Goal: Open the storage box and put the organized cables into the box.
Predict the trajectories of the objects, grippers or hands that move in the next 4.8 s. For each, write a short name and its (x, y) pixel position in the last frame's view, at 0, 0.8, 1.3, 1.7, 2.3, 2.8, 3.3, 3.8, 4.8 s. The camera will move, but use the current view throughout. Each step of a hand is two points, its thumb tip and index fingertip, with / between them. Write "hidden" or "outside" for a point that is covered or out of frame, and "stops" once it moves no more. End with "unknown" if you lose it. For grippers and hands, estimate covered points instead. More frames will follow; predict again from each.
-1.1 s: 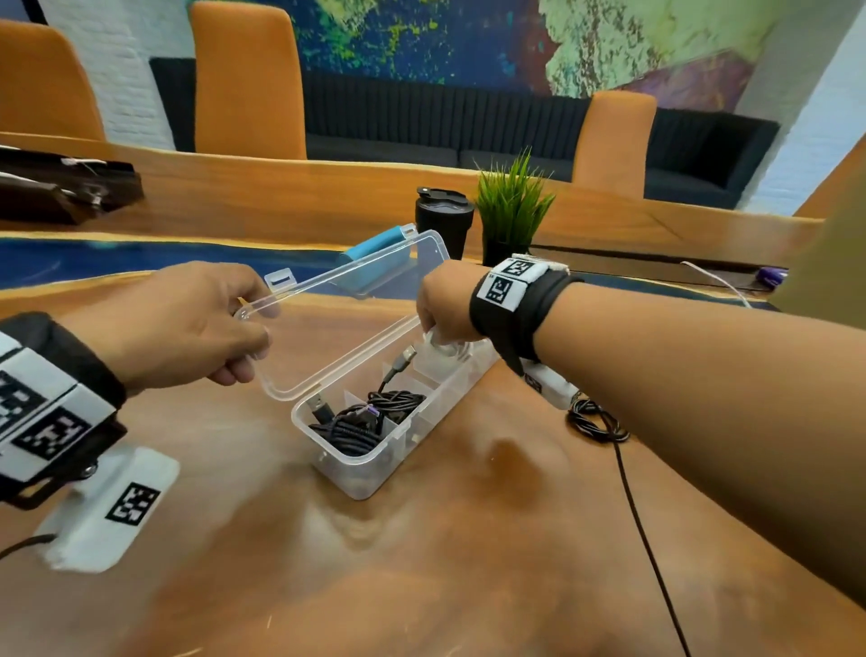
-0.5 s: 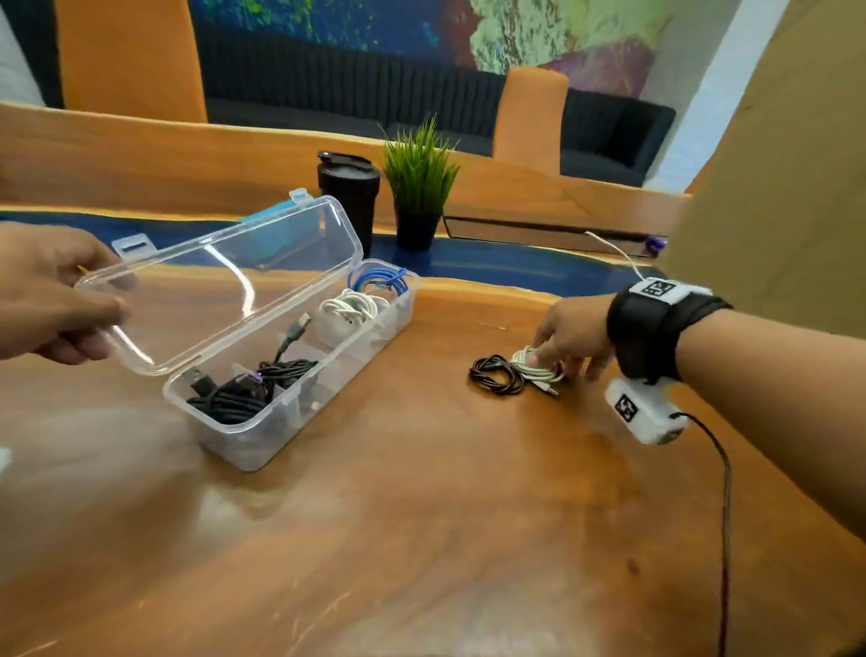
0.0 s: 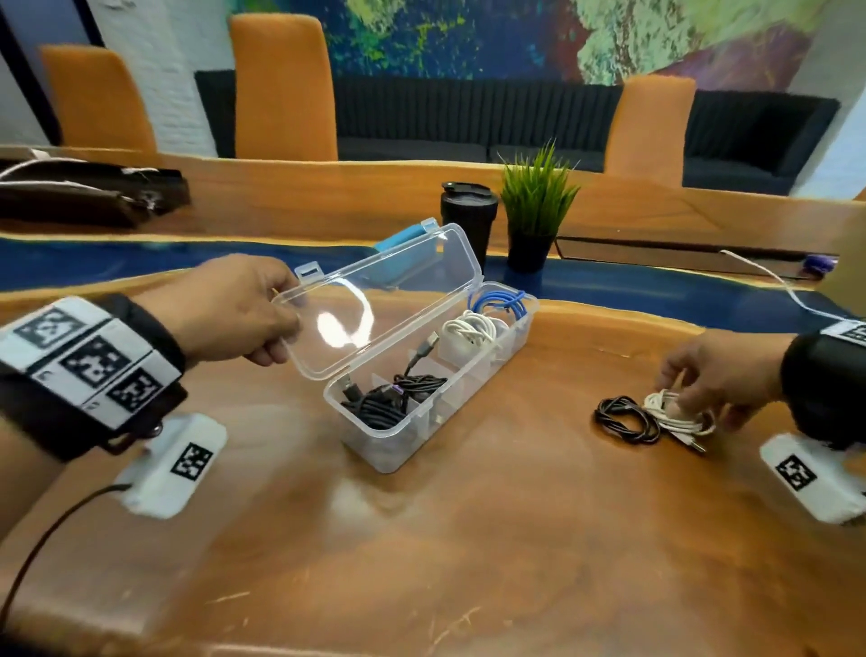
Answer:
clear plastic storage box with hinged lid: (426, 366) (423, 365) (414, 359) (416, 356) (417, 351) (414, 352) (418, 352) (414, 354) (483, 351)
coiled off-white cable: (677, 416) (486, 286) (463, 339) (452, 338) stops
coiled black cable: (625, 420) (625, 420) (625, 420) (639, 403) (520, 275) (450, 281) (437, 297) (425, 326) (481, 363)
left hand: (299, 320)/(310, 307) (299, 316)/(301, 315) (299, 301)/(296, 299) (301, 286)/(292, 298) (301, 288)/(292, 290) (305, 287)/(292, 290) (307, 286)/(298, 288) (307, 285)/(298, 289) (389, 261)/(389, 260)
right hand: (675, 412)/(665, 399) (494, 263)/(496, 267) (448, 318)/(454, 312) (638, 425)/(622, 382) (540, 283)/(516, 278) (449, 265)/(457, 263) (463, 268)/(471, 287) (449, 309)/(454, 309) (542, 370)/(557, 376)

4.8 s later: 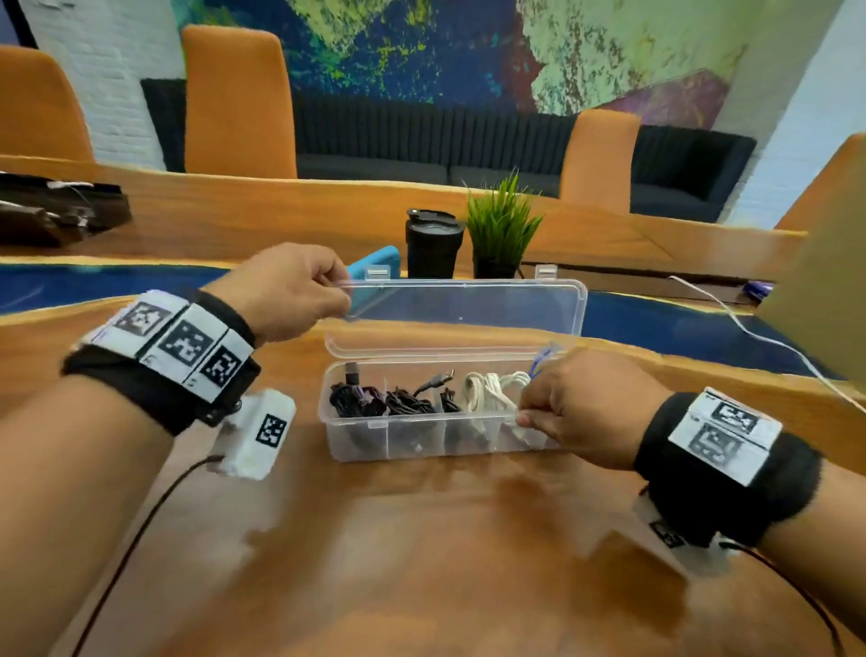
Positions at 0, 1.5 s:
clear plastic storage box with hinged lid: (453, 393) (488, 413)
left hand: (351, 297)/(352, 296) (412, 414)/(407, 405)
right hand: (514, 412)/(529, 416) (583, 419)/(570, 394)

